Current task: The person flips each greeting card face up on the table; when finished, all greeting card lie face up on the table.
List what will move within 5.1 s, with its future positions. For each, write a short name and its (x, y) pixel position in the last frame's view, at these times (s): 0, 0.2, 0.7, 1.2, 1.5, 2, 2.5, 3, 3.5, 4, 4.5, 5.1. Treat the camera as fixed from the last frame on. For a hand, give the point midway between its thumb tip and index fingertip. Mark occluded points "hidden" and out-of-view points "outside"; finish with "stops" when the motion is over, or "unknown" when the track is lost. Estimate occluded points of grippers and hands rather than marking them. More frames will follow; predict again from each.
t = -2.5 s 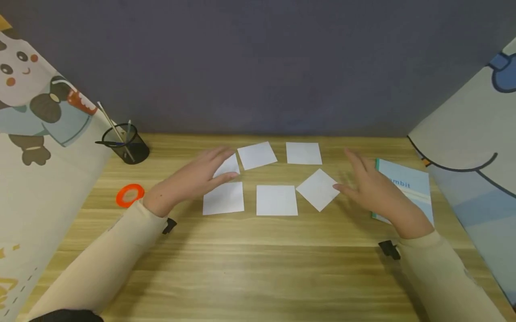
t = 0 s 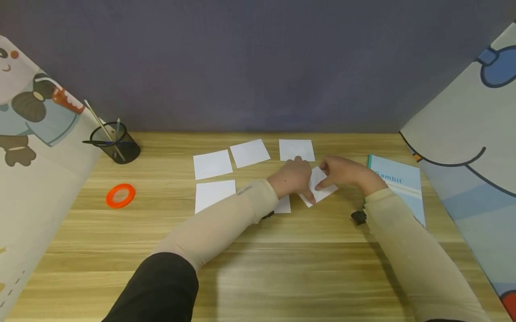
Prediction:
white greeting card with pink blossoms: (316, 186) (316, 186) (317, 186) (316, 186) (317, 186) (322, 185) (323, 184) (323, 179) (322, 176) (322, 170) (322, 164) (319, 155)
left hand: (312, 189) (312, 188) (312, 187) (312, 186) (312, 187) (313, 186) (314, 182) (314, 171) (314, 169) (315, 163) (314, 158) (309, 150)
right hand: (321, 179) (321, 178) (321, 177) (320, 177) (321, 177) (327, 177) (334, 174) (336, 170) (337, 164) (338, 159) (338, 161) (341, 150)

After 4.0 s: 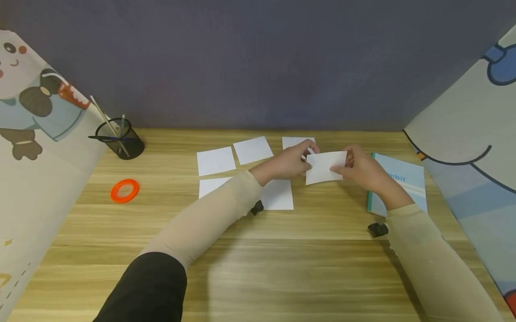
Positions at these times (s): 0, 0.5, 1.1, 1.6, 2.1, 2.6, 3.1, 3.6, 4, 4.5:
white greeting card with pink blossoms: (326, 167) (325, 161) (323, 152) (327, 150) (330, 152) (332, 157) (330, 162) (327, 165) stops
left hand: (318, 160) (317, 155) (313, 147) (313, 149) (315, 156) (319, 164) (317, 171) (319, 179) (315, 152) (313, 162)
right hand: (342, 157) (342, 159) (344, 148) (349, 150) (348, 145) (347, 150) (349, 150) (346, 154) stops

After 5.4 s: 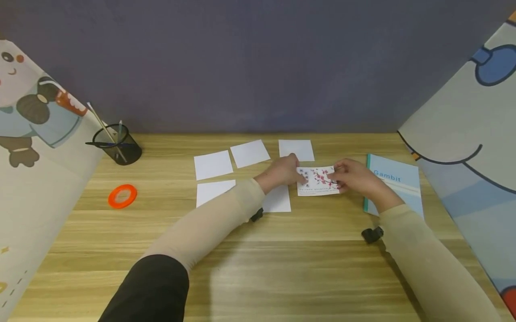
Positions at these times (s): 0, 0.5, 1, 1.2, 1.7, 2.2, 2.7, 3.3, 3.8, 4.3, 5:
left hand: (305, 175) (306, 176) (306, 177) (306, 177) (303, 172) (277, 185) (268, 193) (265, 197) stops
right hand: (333, 171) (332, 174) (332, 174) (332, 174) (332, 172) (308, 176) (290, 183) (285, 189) stops

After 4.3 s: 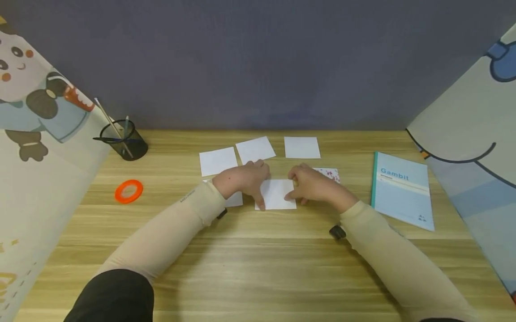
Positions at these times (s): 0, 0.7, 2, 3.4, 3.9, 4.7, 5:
white greeting card with pink blossoms: (275, 194) (276, 195) (276, 193) (277, 187) (277, 180) (279, 165) (279, 161)
left hand: (269, 194) (269, 194) (268, 188) (265, 180) (263, 173) (264, 157) (264, 154)
right hand: (290, 188) (289, 189) (290, 189) (293, 181) (294, 173) (298, 157) (300, 152)

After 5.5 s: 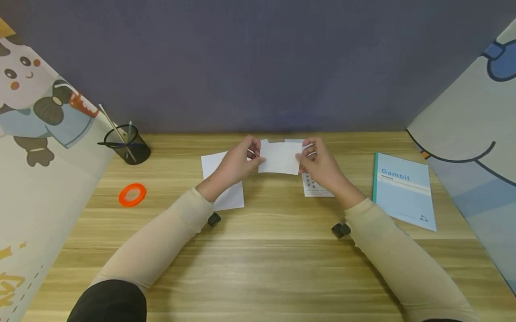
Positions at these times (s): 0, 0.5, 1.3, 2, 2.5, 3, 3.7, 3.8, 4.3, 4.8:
left hand: (264, 155) (264, 155) (267, 160) (268, 165) (268, 168) (267, 169) (260, 152) (260, 152) (263, 154) (264, 160)

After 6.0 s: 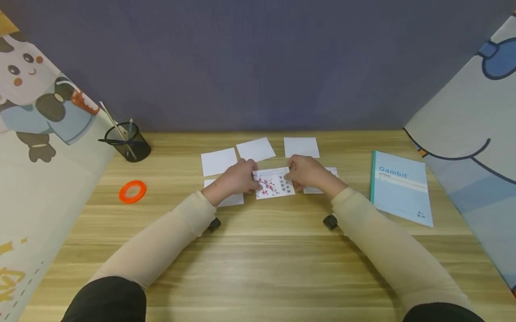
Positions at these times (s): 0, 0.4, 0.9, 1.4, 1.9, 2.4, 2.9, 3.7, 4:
left hand: (261, 180) (261, 181) (239, 177) (218, 185) (213, 190) (212, 193) (212, 193) (211, 192) (210, 190)
right hand: (288, 174) (287, 173) (279, 166) (259, 171) (241, 178) (237, 184) stops

